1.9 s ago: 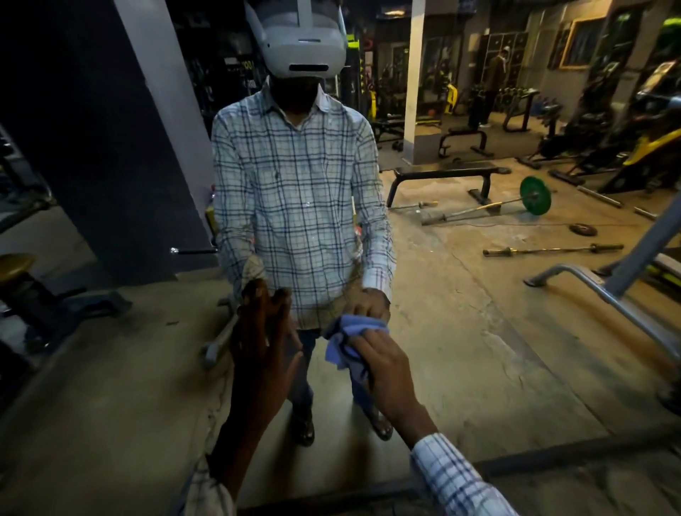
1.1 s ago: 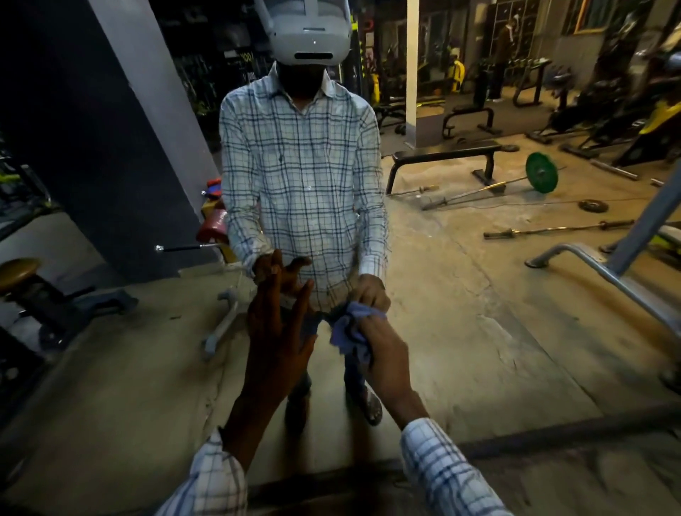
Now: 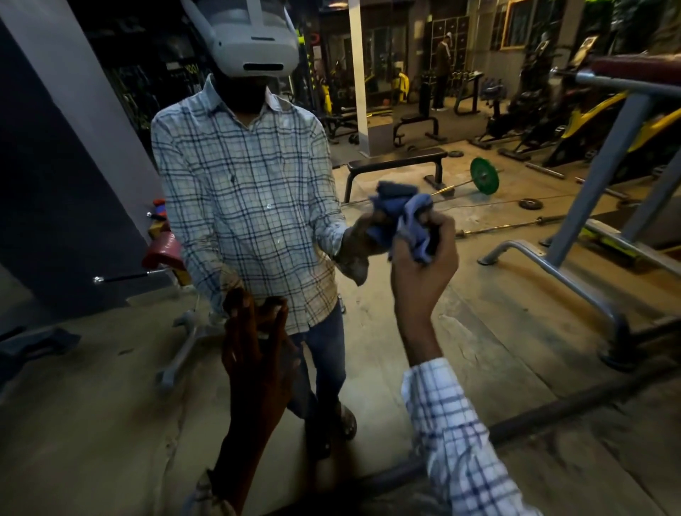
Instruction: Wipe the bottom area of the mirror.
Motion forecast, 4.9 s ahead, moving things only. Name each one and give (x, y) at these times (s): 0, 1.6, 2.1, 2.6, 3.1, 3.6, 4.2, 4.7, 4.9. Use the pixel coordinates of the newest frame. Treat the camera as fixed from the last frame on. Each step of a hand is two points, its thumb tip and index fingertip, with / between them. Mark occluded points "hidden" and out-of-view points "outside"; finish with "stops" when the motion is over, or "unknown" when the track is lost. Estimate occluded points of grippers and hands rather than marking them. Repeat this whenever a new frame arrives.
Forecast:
blue cleaning cloth: (410, 225) hidden (465, 235) (490, 248) (442, 283) (453, 291) (471, 267) (545, 241) (510, 253)

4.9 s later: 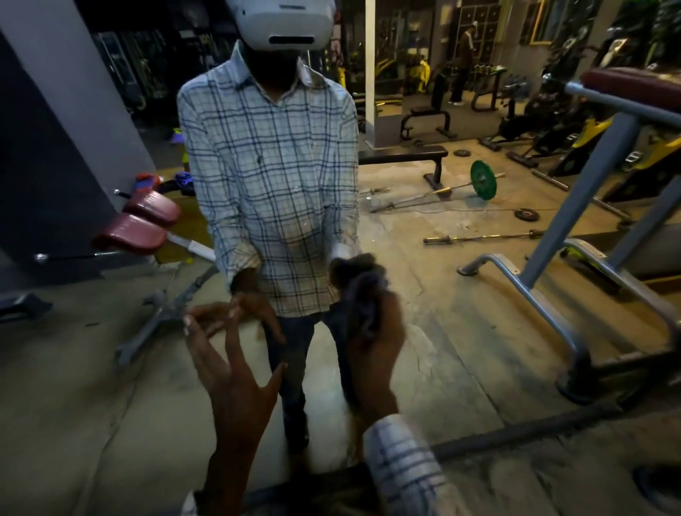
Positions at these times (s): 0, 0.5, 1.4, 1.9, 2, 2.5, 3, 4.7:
blue cleaning cloth: (364, 300) (327, 314) (385, 315) (388, 324) (397, 317) (427, 269) (442, 289) (524, 248)
left hand: (285, 365)/(229, 313) (331, 336)/(268, 301) (346, 342)/(304, 293) (351, 346)/(314, 292) (349, 347)/(311, 294) (346, 348)/(310, 297) (349, 349)/(310, 298) (455, 320)/(420, 271)
right hand: (355, 316)/(363, 288) (332, 325)/(330, 308) (389, 327)/(387, 306) (387, 333)/(387, 311) (395, 320)/(396, 303) (427, 279)/(428, 267) (433, 298)/(439, 289) (511, 256)/(527, 242)

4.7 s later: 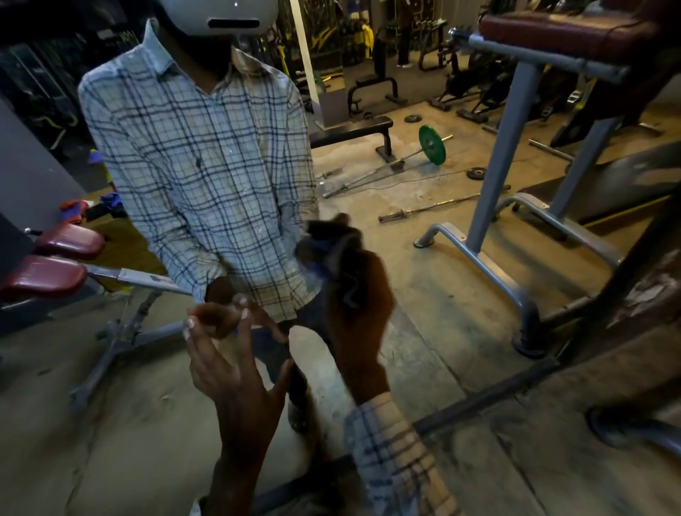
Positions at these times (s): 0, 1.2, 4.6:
blue cleaning cloth: (343, 266) (391, 251) (540, 205)
left hand: (291, 356)/(237, 312) (367, 313)/(318, 274) (499, 260)/(473, 219)
right hand: (332, 277)/(344, 260) (380, 262)/(388, 248) (539, 206)/(542, 197)

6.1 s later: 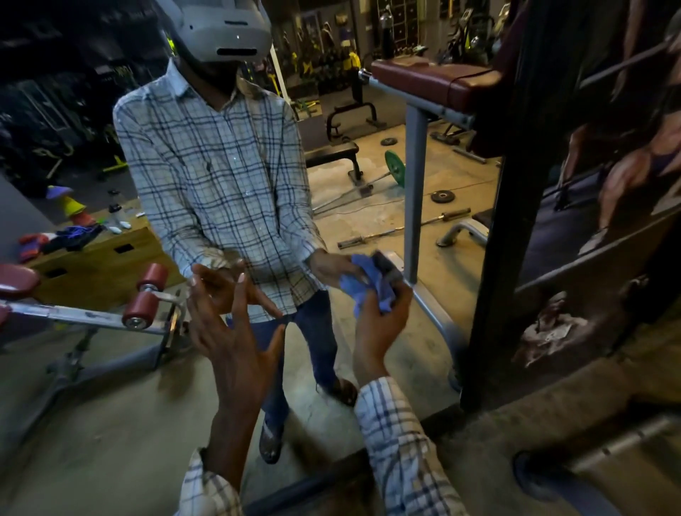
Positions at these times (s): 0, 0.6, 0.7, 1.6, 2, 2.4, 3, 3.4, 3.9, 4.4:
blue cleaning cloth: (371, 284) (397, 286) (379, 260) (456, 190) (435, 202) (383, 264) (438, 271) (465, 222) (483, 226) (474, 278)
left hand: (284, 320)/(235, 276) (296, 306)/(256, 256) (298, 305)/(259, 256) (333, 295)/(286, 252) (313, 304)/(268, 265) (313, 305)/(269, 264) (348, 296)/(313, 245) (391, 285)/(359, 233) (399, 272)/(362, 234) (397, 291)/(369, 248)
right hand: (372, 290)/(384, 280) (389, 293)/(399, 284) (371, 266)/(386, 254) (443, 211)/(453, 190) (425, 215)/(434, 204) (390, 278)/(390, 266) (433, 280)/(440, 267) (459, 228)/(480, 207) (478, 232)/(486, 221) (471, 280)/(479, 273)

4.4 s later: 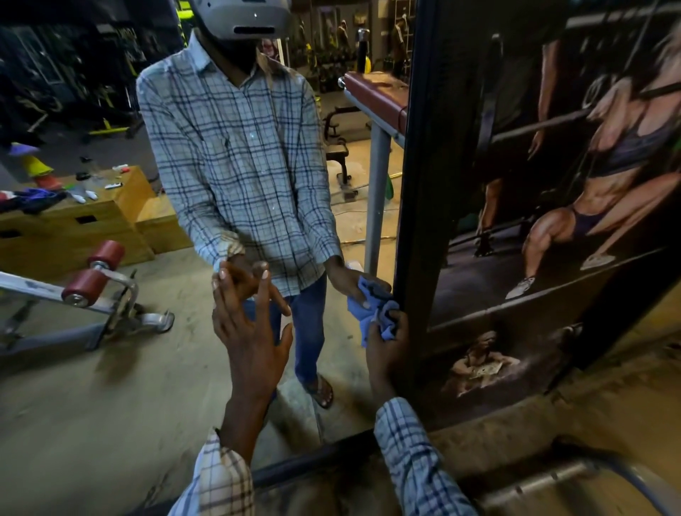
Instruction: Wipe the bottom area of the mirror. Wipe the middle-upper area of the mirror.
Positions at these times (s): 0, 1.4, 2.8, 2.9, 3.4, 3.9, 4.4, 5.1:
blue cleaning cloth: (377, 315) (292, 406) (369, 386) (378, 380) (408, 332) (411, 293) (373, 300) (372, 306)
left hand: (290, 319)/(255, 275) (242, 386)/(254, 373) (342, 375)/(337, 355) (337, 373)/(327, 348) (323, 361)/(295, 317) (323, 350)/(297, 309) (321, 357)/(299, 327) (328, 351)/(303, 330)
right hand: (372, 317)/(383, 311) (328, 434)/(326, 416) (366, 407)/(369, 387) (375, 386)/(375, 369) (407, 336)/(419, 326) (403, 303)/(420, 284) (374, 308)/(380, 298) (377, 313)/(377, 303)

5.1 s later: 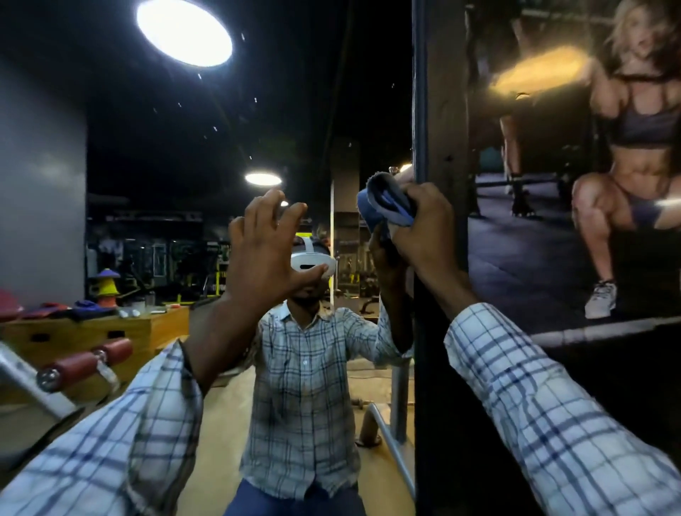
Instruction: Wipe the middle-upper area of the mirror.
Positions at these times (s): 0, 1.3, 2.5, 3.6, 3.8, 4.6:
blue cleaning cloth: (387, 201) (368, 157) (292, 325) (245, 202) (231, 184) (198, 134)
left hand: (326, 267)/(301, 207) (248, 262)/(219, 187) (204, 318)/(184, 229) (151, 332)/(125, 238) (139, 329)/(110, 237) (91, 329)/(57, 231)
right hand: (395, 220)/(394, 194) (369, 169)/(375, 151) (302, 348)/(284, 314) (246, 220)/(244, 190) (239, 206)/(235, 180) (201, 146)/(205, 129)

